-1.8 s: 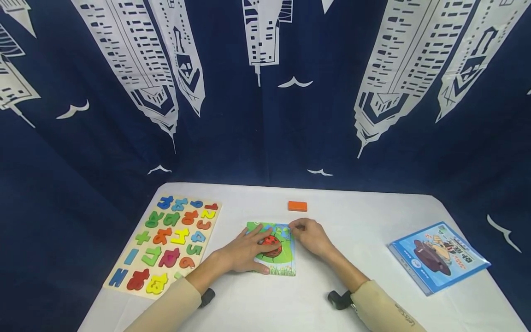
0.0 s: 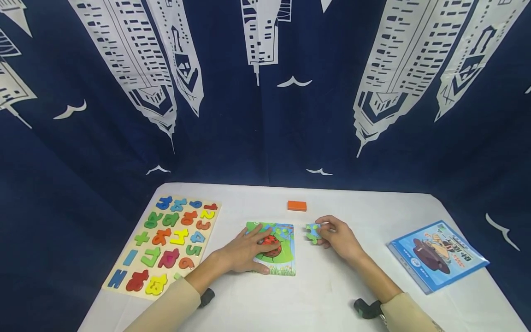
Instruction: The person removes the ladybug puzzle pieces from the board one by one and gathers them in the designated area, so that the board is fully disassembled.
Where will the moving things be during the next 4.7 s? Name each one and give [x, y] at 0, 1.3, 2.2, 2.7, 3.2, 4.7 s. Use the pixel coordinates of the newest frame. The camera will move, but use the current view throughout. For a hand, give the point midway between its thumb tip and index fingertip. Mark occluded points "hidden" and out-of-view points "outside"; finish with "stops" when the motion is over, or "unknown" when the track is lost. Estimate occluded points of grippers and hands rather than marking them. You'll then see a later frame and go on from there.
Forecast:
blue and green corner puzzle piece: [314, 232] [344, 230] [345, 229] [345, 230] [345, 230] hidden
right hand: [322, 226] [354, 225] [356, 225] [357, 226] [355, 226] [324, 224]

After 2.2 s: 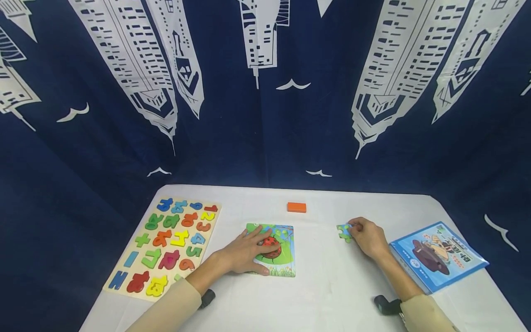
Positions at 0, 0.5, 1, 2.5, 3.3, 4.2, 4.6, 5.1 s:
right hand: [355, 226] [356, 227] [355, 227] [323, 225] [286, 237] stops

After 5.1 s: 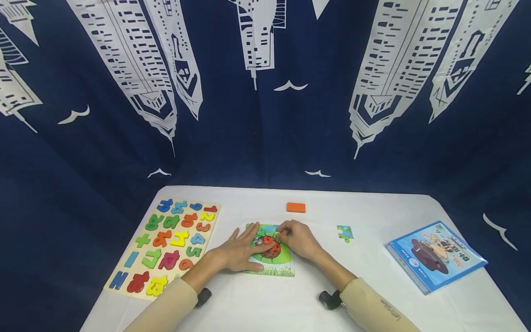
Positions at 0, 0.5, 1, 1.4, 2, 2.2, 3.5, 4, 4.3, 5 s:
blue, green and red edge puzzle piece: [269, 232] [269, 232] [269, 232] [268, 232] [270, 233] [283, 229] [324, 229] stops
right hand: [282, 234] [281, 235] [279, 232] [278, 232] [284, 229] [295, 226] [334, 225] stops

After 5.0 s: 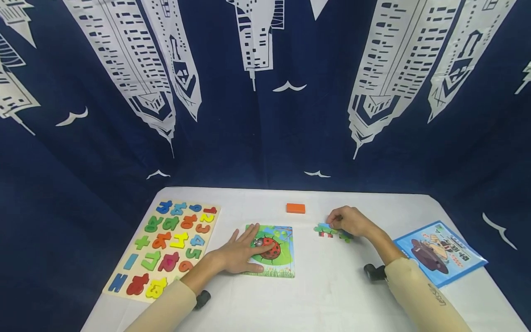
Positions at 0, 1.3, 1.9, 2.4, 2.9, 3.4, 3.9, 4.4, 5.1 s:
right hand: [335, 224] [336, 225] [337, 225] [336, 225] [311, 231] [274, 244] [267, 247] stops

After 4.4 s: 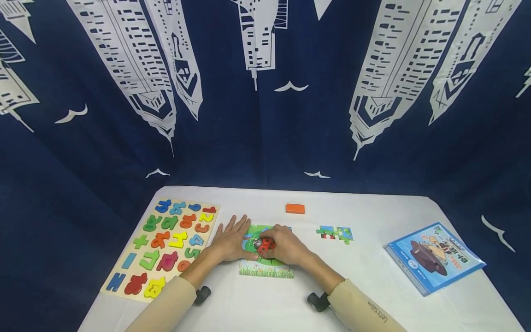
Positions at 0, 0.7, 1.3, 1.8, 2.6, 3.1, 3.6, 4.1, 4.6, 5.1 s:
green corner puzzle piece with ladybug eye: [255, 231] [255, 231] [255, 231] [254, 233] [254, 233] [261, 236] [280, 236] [299, 233] [304, 230] [307, 231]
right hand: [266, 246] [266, 246] [265, 246] [265, 239] [264, 232] [273, 231] [288, 230] [306, 227] [311, 224] [313, 224]

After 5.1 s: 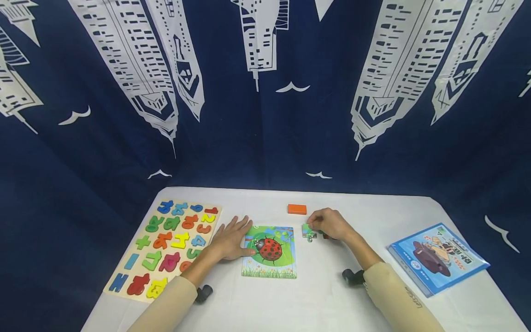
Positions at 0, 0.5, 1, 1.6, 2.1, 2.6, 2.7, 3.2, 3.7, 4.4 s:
right hand: [315, 225] [318, 225] [317, 225] [318, 225] [318, 225] [317, 223] [317, 223] [296, 247] [295, 252] [294, 252]

